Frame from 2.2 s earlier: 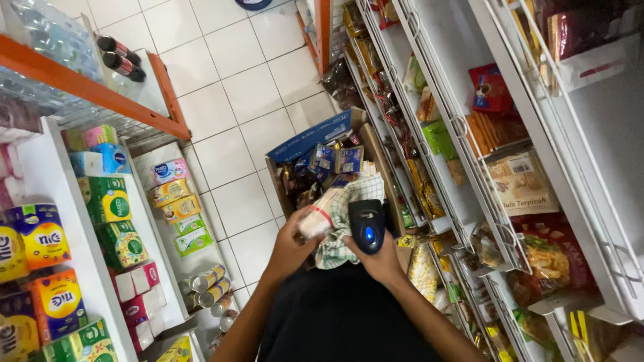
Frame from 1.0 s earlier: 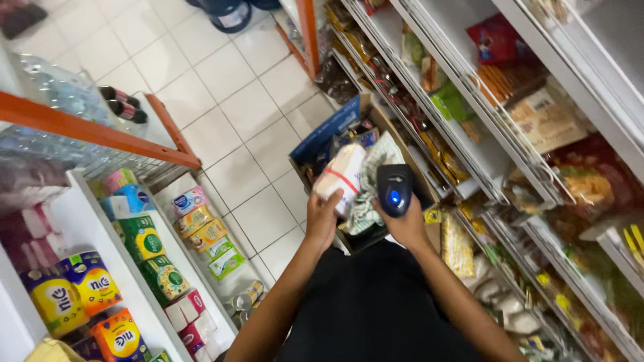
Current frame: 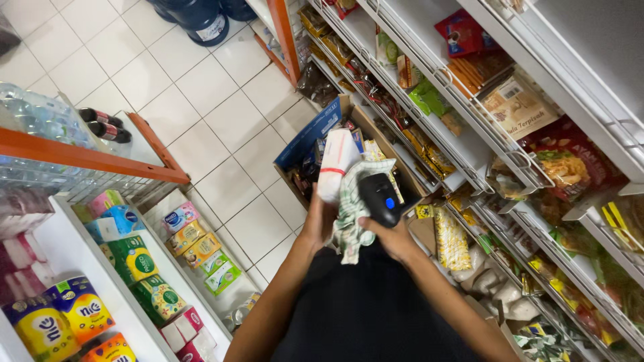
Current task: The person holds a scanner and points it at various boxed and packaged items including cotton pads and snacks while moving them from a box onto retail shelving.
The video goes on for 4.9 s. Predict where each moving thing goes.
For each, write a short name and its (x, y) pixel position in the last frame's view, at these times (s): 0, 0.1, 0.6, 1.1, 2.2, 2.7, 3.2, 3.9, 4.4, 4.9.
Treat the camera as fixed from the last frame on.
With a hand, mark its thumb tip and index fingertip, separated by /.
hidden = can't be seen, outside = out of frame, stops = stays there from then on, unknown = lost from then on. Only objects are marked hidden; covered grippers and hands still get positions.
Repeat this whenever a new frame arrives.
black handheld barcode scanner: (380, 199) (379, 203) (371, 214) (400, 189) (360, 218) (343, 229) (282, 258) (77, 274) outside hidden
white Selection cotton pad pack with red stripe: (337, 165) (342, 166) (346, 175) (335, 180) (300, 191) (279, 209) (228, 238) outside hidden hidden
green and white checkered cloth: (354, 206) (356, 208) (366, 205) (376, 192) (356, 178) stops
left hand: (317, 185)/(337, 176) (317, 185)/(346, 179) (344, 201)/(339, 190) (320, 197)/(328, 188) (311, 211)/(293, 201) (295, 226)/(277, 218) (248, 258)/(228, 249) outside outside unknown
right hand: (361, 221)/(369, 195) (359, 224)/(365, 204) (359, 232)/(361, 208) (380, 200)/(388, 192) (362, 242)/(359, 230) (348, 253)/(352, 244) (275, 279)/(273, 256) (81, 313)/(63, 280) outside unknown

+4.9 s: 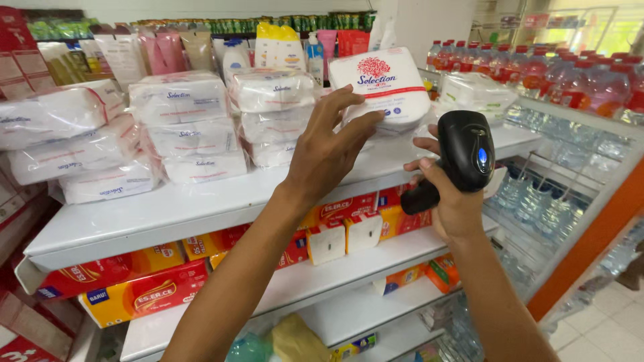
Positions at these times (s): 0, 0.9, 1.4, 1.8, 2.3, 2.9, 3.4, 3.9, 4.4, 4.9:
black handheld barcode scanner: (462, 153) (400, 96) (416, 107) (478, 197) outside outside outside hidden hidden outside
white Selection cotton pad pack with red stripe: (380, 90) (334, 60) (338, 67) (338, 67) hidden hidden hidden hidden hidden hidden
left hand: (372, 130)/(380, 113) (341, 109)/(332, 83) (350, 121)/(337, 83) (430, 227)/(433, 207) outside outside outside outside outside outside
right hand: (422, 165)/(434, 128) (378, 110)/(376, 98) (395, 117)/(393, 100) (449, 207)/(460, 180) outside outside outside outside outside outside

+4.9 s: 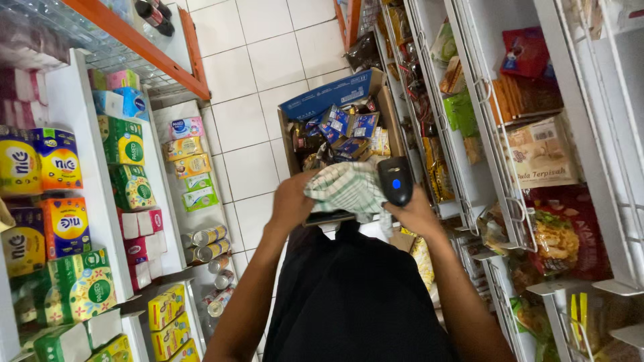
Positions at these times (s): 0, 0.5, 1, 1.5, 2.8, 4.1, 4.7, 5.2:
black handheld barcode scanner: (395, 181) (388, 204) (442, 198) (457, 198) (439, 194) (375, 211) (322, 153) (353, 144)
green and white checkered cloth: (347, 189) (351, 202) (405, 212) (410, 207) (398, 204) (331, 196) (313, 131) (321, 134)
yellow Good Day coffee sachet pack: hidden (319, 202) (319, 202) (328, 197) (306, 159) (317, 127) hidden hidden
left hand: (316, 192)/(324, 170) (367, 226)/(369, 215) (401, 231)/(408, 216) (331, 209)/(329, 194) (277, 166)/(286, 164) (295, 153)/(293, 140) (290, 169)/(281, 137) (295, 168)/(287, 137)
right hand: (385, 207)/(386, 194) (374, 228)/(374, 212) (413, 216)/(415, 197) (430, 214)/(440, 199) (415, 207)/(420, 191) (348, 214)/(357, 208) (313, 174)/(335, 151) (336, 162)/(355, 150)

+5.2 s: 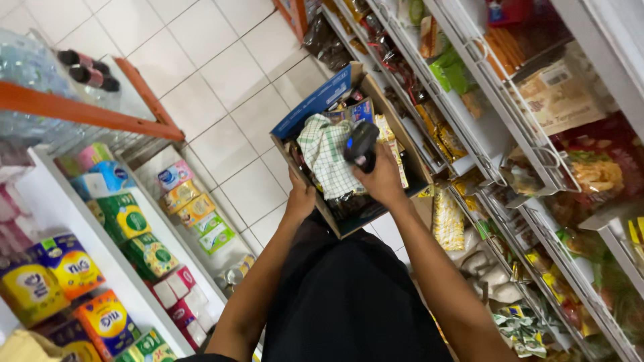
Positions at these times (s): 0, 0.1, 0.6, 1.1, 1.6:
black handheld barcode scanner: (360, 144) (357, 139) (369, 135) (342, 113) (267, 31)
green and white checkered cloth: (327, 153) (327, 153) (327, 153) (302, 112) (207, 8)
open cardboard box with blue flap: (352, 149) (352, 149) (346, 146) (320, 124) (243, 39)
left hand: (309, 186)/(288, 161) (314, 188)/(292, 164) (317, 189)/(305, 172) (287, 171)/(287, 156) (216, 94)/(219, 87)
right hand: (353, 169)/(366, 149) (356, 164)/(370, 134) (407, 147)/(413, 139) (380, 125)/(386, 128) (306, 40)/(310, 42)

